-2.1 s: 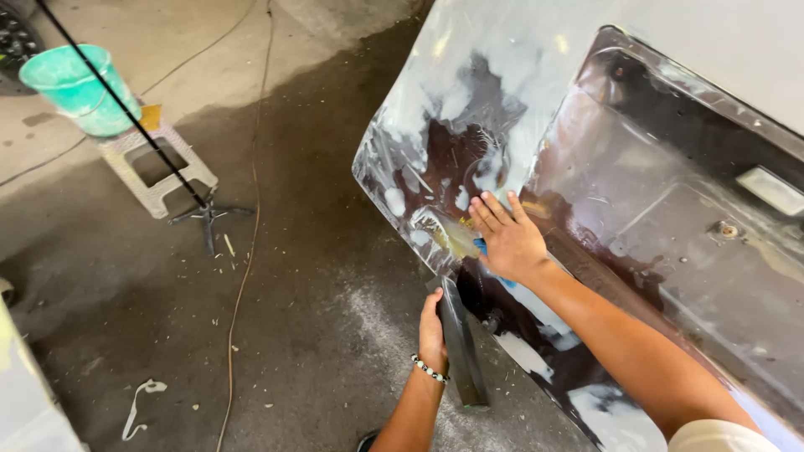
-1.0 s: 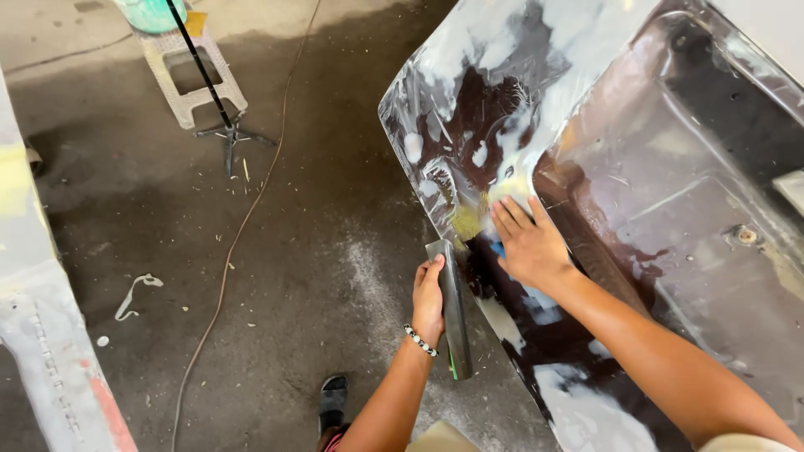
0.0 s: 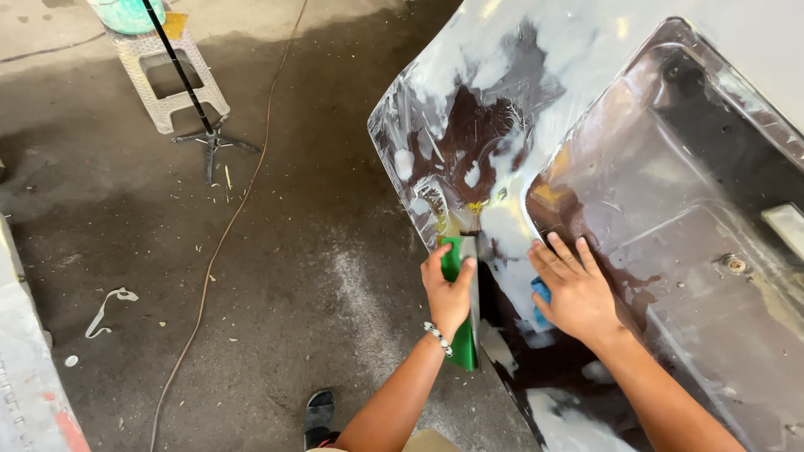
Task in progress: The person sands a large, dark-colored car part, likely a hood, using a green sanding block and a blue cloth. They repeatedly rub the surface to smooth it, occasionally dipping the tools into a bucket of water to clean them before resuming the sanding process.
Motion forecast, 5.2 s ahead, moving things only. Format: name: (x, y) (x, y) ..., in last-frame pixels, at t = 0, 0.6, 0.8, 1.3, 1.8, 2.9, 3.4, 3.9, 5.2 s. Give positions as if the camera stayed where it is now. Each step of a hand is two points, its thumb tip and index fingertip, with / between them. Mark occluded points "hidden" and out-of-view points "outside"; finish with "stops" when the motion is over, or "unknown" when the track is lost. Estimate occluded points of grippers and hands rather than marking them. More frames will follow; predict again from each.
green sanding block: (461, 301) (470, 271) (449, 216) (444, 206) (455, 232) (468, 239) (488, 226) (492, 242) (518, 348)
blue cloth: (540, 301) (521, 250) (520, 251) (519, 247) (520, 246) (539, 236) (594, 333) (604, 329) (607, 367)
left hand: (470, 262)/(448, 249) (487, 242)/(470, 224) (465, 178)/(450, 165) (467, 174)/(449, 160) (474, 198)/(457, 181) (489, 203)/(474, 183) (518, 193)/(501, 169) (518, 210)/(496, 190) (551, 343)/(539, 314)
right hand: (536, 292)/(532, 251) (516, 234)/(519, 216) (515, 235)/(517, 217) (512, 230)/(516, 212) (514, 230)/(517, 211) (545, 218)/(541, 209) (606, 315)/(597, 303) (617, 313)/(607, 300) (610, 342)/(620, 322)

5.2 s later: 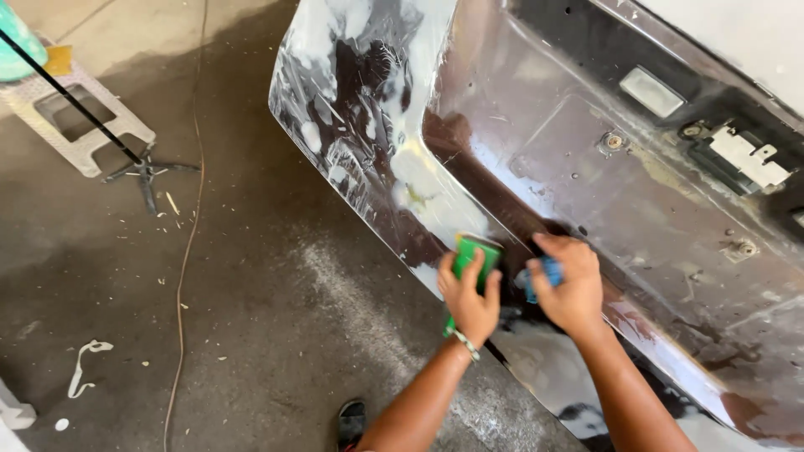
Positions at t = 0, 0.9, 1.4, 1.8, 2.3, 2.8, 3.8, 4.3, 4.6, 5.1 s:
green sanding block: (467, 286) (403, 311) (416, 315) (400, 308) (366, 283) (342, 267) (353, 265) (383, 251) (341, 200) (358, 207)
blue cloth: (543, 277) (454, 265) (471, 292) (427, 258) (371, 220) (379, 226) (353, 211) (417, 178) (401, 175) (400, 169)
left hand: (496, 273)/(479, 249) (419, 280)/(395, 262) (427, 284)/(402, 267) (409, 276)/(385, 261) (374, 254)/(350, 240) (348, 237)/(325, 226) (355, 235)/(332, 226) (391, 222)/(367, 211) (343, 169)/(326, 164) (356, 175)/(336, 168)
right hand: (540, 253)/(545, 233) (460, 276)/(439, 225) (478, 306)/(454, 258) (424, 262)/(405, 219) (375, 216)/(353, 186) (383, 235)/(364, 198) (363, 210)/(346, 183) (409, 169)/(405, 153) (397, 161)/(396, 150) (393, 157)/(391, 147)

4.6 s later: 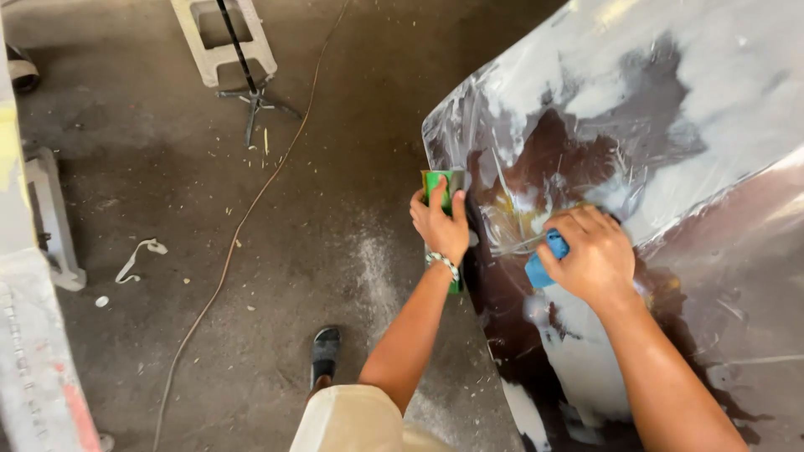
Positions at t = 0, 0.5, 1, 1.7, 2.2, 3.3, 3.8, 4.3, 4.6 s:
green sanding block: (446, 231) (463, 250) (480, 293) (443, 223) (453, 251) (457, 263) (445, 240) (446, 240) (456, 275)
blue cloth: (545, 260) (547, 253) (547, 247) (542, 244) (545, 243) (540, 242) stops
left hand: (466, 200)/(448, 185) (478, 216)/(460, 197) (492, 251)/(474, 227) (458, 187)/(441, 172) (468, 216)/(450, 197) (470, 226)/(454, 210) (460, 203)/(441, 187) (461, 204)/(444, 186) (475, 237)/(458, 216)
right hand: (547, 241)/(555, 230) (546, 235)/(551, 223) (547, 234)/(550, 223) (548, 232)/(550, 220) (548, 230)/(550, 220) (542, 229)/(544, 218) stops

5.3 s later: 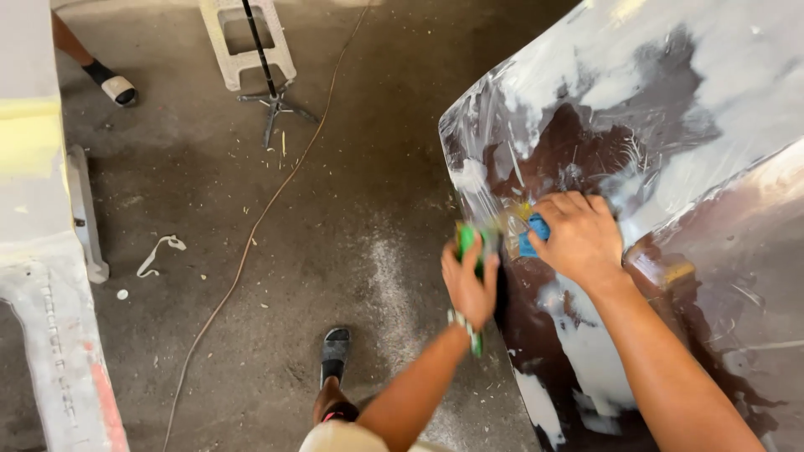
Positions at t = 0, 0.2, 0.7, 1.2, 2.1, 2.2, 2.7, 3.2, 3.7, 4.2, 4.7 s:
green sanding block: (477, 288) (460, 309) (422, 301) (462, 278) (453, 257) (442, 222) (445, 238) (453, 267) (468, 316) (457, 250) (452, 246)
blue cloth: (534, 235) (506, 270) (463, 238) (559, 280) (556, 265) (556, 267) (555, 263) stops
left hand: (494, 259)/(478, 235) (483, 283)/(468, 261) (435, 267)/(417, 250) (476, 243)/(457, 227) (468, 221)/(450, 205) (458, 196)/(441, 180) (459, 207)/(441, 193) (467, 231)/(448, 213) (482, 272)/(463, 252) (461, 208)/(434, 196) (456, 208)/(431, 197)
right hand: (533, 232)/(541, 209) (500, 272)/(505, 227) (467, 243)/(459, 204) (558, 277)/(555, 241) (549, 268)/(545, 234) (547, 266)/(543, 234) (548, 263)/(543, 232) stops

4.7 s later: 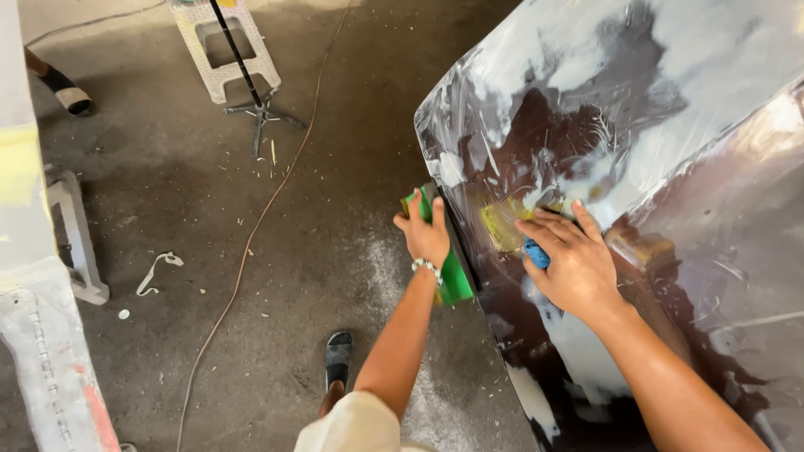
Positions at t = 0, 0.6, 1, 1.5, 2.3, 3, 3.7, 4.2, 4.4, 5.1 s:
green sanding block: (440, 245) (471, 316) (453, 266) (446, 256) (489, 368) (443, 227) (471, 297) (465, 300) (433, 220) (459, 239)
left hand: (441, 206)/(417, 196) (476, 271)/(449, 251) (459, 220)/(435, 205) (450, 217)/(427, 203) (506, 341)/(481, 314) (453, 190)/(431, 176) (485, 262)/(462, 238) (477, 257)/(454, 234) (440, 178)/(418, 165) (473, 205)/(452, 183)

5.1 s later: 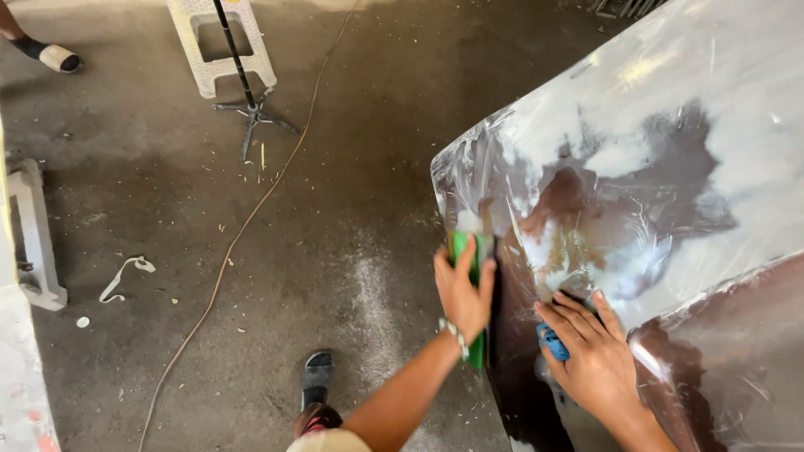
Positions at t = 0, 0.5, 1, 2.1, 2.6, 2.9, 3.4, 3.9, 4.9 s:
green sanding block: (472, 299) (477, 302) (480, 290) (432, 230) (433, 230) (466, 285) (468, 263) (458, 292) (452, 285)
left hand: (490, 264)/(469, 237) (497, 264)/(477, 236) (498, 251)/(477, 223) (445, 187)/(423, 171) (449, 194)/(427, 179) (487, 253)/(466, 227) (491, 229)/(471, 204) (486, 274)/(476, 246) (481, 258)/(468, 239)

